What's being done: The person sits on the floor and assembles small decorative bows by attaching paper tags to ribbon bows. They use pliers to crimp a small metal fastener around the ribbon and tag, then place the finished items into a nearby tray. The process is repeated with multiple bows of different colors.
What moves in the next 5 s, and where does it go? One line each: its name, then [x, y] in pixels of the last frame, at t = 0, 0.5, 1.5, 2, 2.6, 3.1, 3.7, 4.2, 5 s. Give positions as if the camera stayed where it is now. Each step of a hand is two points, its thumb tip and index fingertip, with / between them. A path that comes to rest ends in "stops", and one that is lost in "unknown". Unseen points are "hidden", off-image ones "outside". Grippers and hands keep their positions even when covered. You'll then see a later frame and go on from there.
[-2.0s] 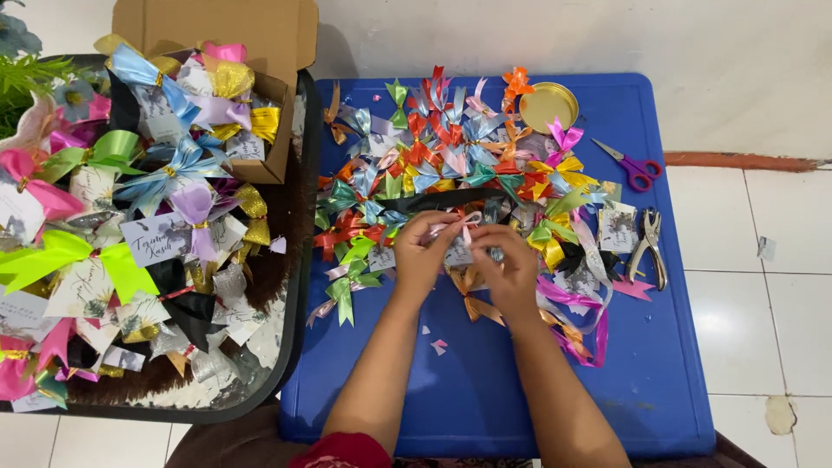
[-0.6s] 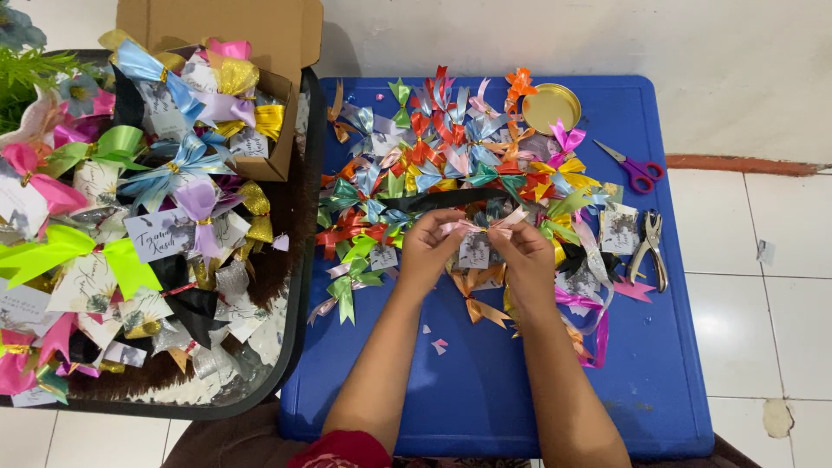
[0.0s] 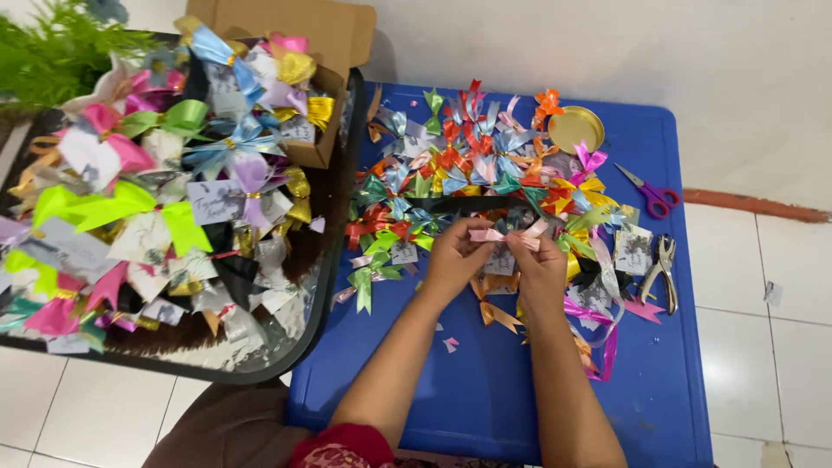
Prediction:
pale pink bow with paper tag: [503, 243] [469, 254] [144, 199] stops
light orange ribbon bow: [486, 304] [486, 304] [486, 304] [470, 289] [459, 298] [459, 298] hidden hidden hidden
gold ribbon bow: hidden hidden hidden [502, 284] [501, 291] [512, 293] [514, 295] [504, 298] [504, 323]
light blue ribbon bow: hidden hidden hidden hidden [527, 250] [527, 250] [527, 250] [511, 252] [581, 246]
left hand: [496, 249]/[492, 226] [455, 251]/[444, 227] [176, 234]/[80, 227] [456, 340]/[447, 304] [464, 336]/[449, 297] [462, 325]/[443, 286] [489, 284]/[490, 246] [489, 284]/[488, 256] [474, 273]/[481, 249]
right hand: [508, 237]/[514, 235] [486, 267]/[493, 238] [524, 294]/[522, 283] [472, 311]/[481, 289] [492, 289]/[500, 270] [521, 282]/[518, 277] [517, 280]/[525, 267] [510, 280]/[519, 253] [569, 275]/[581, 268]

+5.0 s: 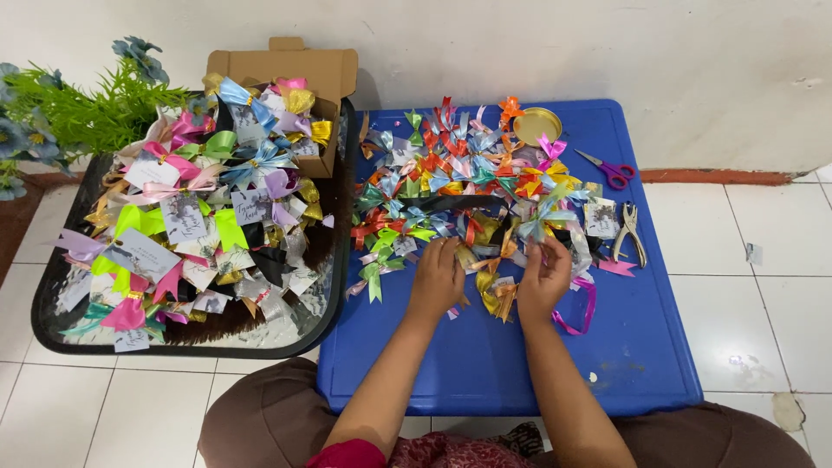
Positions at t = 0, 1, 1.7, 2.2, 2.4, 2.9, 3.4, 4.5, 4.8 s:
light orange ribbon bow: hidden [493, 241] [501, 245] [496, 248] [486, 246] [445, 221] [464, 218] [473, 217] [463, 215]
left hand: [456, 261]/[457, 238] [453, 253]/[453, 254] [454, 261]/[451, 244] [499, 252]/[495, 220] [496, 242]/[498, 224] [437, 214]/[451, 199] [455, 221]/[450, 211] [467, 226]/[462, 216] [465, 228]/[467, 220]
right hand: [536, 249]/[544, 241] [493, 260]/[492, 245] [499, 252]/[500, 253] [494, 257]/[496, 253] [494, 253]/[496, 250] [450, 224]/[453, 208] [463, 223]/[479, 196] [473, 220]/[483, 208] [473, 220]/[481, 210]

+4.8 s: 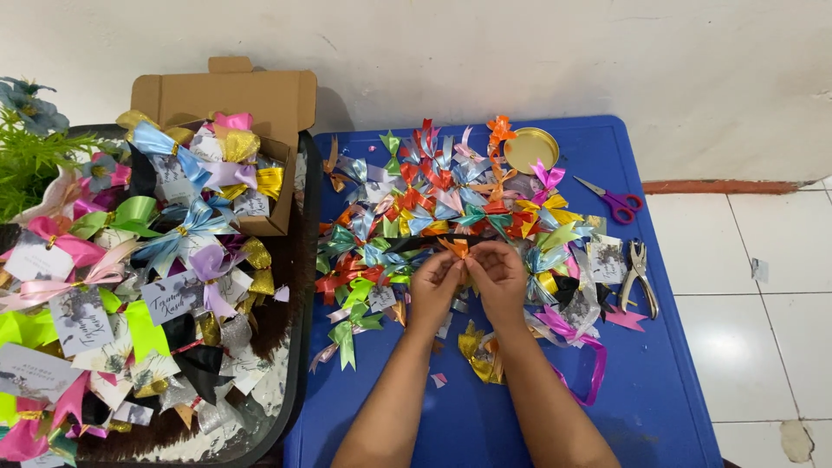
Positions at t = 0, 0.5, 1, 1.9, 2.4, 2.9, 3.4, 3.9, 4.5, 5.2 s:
light orange ribbon bow: [458, 250] [450, 250] [449, 257] [457, 245] [458, 244] [466, 251] [470, 250] [465, 251] [471, 257] [470, 280]
left hand: [460, 265]/[462, 255] [454, 261]/[453, 254] [448, 259]/[445, 251] [453, 261]/[448, 249] [448, 259]/[447, 252] [456, 266]/[453, 256] [458, 265]/[451, 254] [446, 260]/[444, 254] [453, 263]/[440, 252] [452, 280]/[453, 260]
right hand: [469, 259]/[478, 248] [466, 259]/[475, 255] [467, 257]/[470, 261] [463, 260]/[467, 259] [453, 264]/[460, 267] [464, 260]/[457, 266] [464, 260]/[462, 258] [456, 263]/[458, 263] [462, 264]/[461, 253] [465, 278]/[456, 269]

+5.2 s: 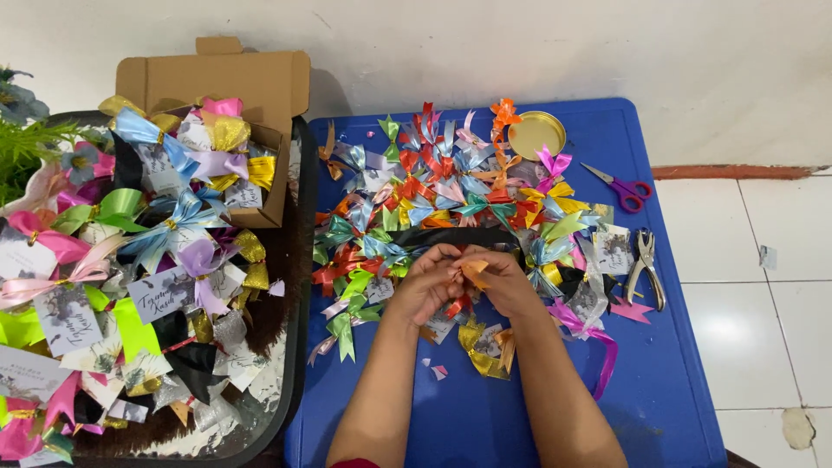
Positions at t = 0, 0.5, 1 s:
light orange ribbon bow: [473, 272] [467, 275] [477, 249]
right hand: [468, 269]/[458, 260] [462, 273]/[464, 268] [593, 258]/[592, 252]

